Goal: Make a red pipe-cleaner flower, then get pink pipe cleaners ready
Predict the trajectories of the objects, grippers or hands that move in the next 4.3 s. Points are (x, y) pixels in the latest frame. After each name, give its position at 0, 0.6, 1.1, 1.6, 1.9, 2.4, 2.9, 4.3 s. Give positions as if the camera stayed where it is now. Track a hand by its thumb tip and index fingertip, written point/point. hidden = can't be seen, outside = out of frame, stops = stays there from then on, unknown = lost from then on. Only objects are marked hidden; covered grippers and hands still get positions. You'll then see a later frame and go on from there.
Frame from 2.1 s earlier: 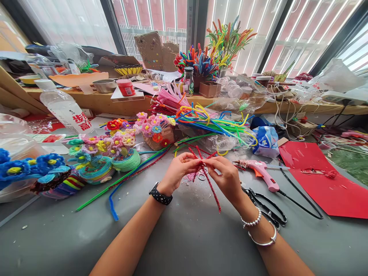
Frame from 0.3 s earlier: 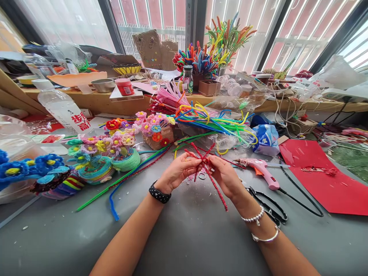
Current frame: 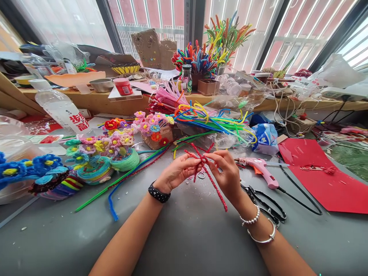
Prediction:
right hand: (211, 163)/(205, 156) (208, 163)/(210, 167) (213, 163)/(207, 158) (213, 165)/(206, 163) (212, 165)/(207, 165) (209, 165)/(214, 171) (212, 163)/(210, 158) (212, 161)/(214, 167)

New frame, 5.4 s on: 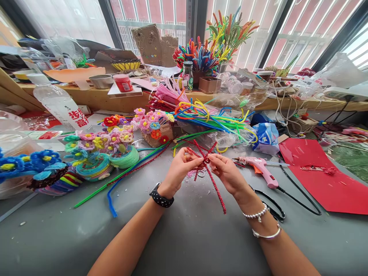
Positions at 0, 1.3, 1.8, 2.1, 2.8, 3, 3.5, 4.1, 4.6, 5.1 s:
left hand: (204, 159)/(194, 155) (199, 154)/(200, 155) (207, 161)/(206, 167) (210, 165)/(209, 171) (200, 156)/(202, 159) (204, 158)/(204, 162) (203, 157)/(204, 159) stops
right hand: (209, 157)/(209, 161) (207, 163)/(204, 158) (212, 158)/(212, 160) (213, 158)/(213, 159) (211, 161)/(207, 158) (210, 162)/(208, 163) (212, 158)/(214, 156) (215, 159)/(213, 153) (213, 162)/(205, 157) (212, 160)/(208, 153)

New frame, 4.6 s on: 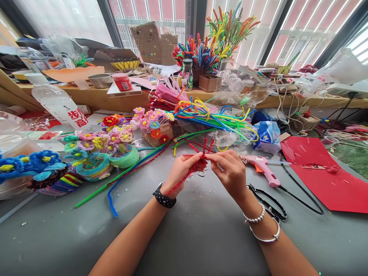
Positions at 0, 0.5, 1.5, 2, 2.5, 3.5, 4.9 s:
left hand: (203, 154)/(207, 159) (203, 156)/(205, 158) (202, 155)/(204, 158) (205, 157)/(205, 161) (207, 163)/(209, 164) (204, 159)/(202, 162) (204, 160)/(205, 163)
right hand: (213, 162)/(206, 157) (212, 159)/(208, 152) (214, 158)/(210, 153) (212, 161)/(208, 160) (208, 162)/(211, 167) (207, 161)/(210, 165) (207, 162)/(212, 168)

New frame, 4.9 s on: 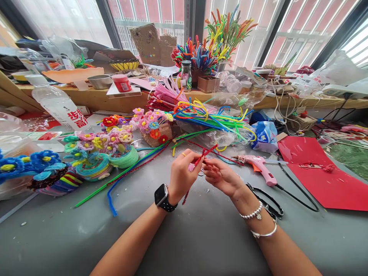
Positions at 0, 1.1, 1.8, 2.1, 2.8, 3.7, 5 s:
red pipe-cleaner flower: (203, 156) (206, 159) (202, 153) (202, 157) (203, 157) (210, 164) (203, 157)
left hand: (202, 160)/(203, 162) (204, 158)/(207, 162) (198, 154)/(201, 152) (201, 156)/(200, 156) (202, 157)/(201, 157) (210, 168)/(207, 167) (201, 157)/(203, 154)
right hand: (205, 161)/(210, 167) (213, 155)/(213, 157) (209, 156)/(209, 154) (211, 155)/(209, 156) (209, 157)/(209, 162) (213, 157)/(212, 165) (214, 159)/(205, 154)

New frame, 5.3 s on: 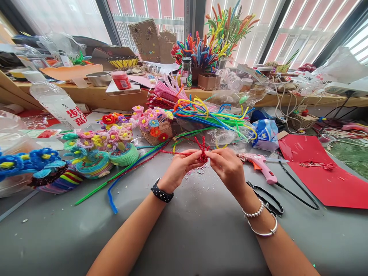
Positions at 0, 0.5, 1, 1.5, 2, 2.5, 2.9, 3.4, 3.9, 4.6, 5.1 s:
left hand: (201, 154)/(204, 153) (202, 156)/(202, 154) (205, 157)/(200, 152) (202, 154)/(204, 154) (204, 156)/(200, 152) (203, 156)/(198, 153) (204, 156)/(197, 153) (208, 160)/(202, 156) (204, 156)/(195, 152) stops
right hand: (212, 159)/(203, 154) (212, 153)/(211, 156) (209, 155)/(211, 161) (210, 154)/(210, 158) (210, 152)/(211, 163) (212, 159)/(205, 157) (209, 159)/(208, 160) (211, 158)/(218, 165) (212, 159)/(206, 158) (212, 157)/(210, 161) (209, 159)/(206, 158)

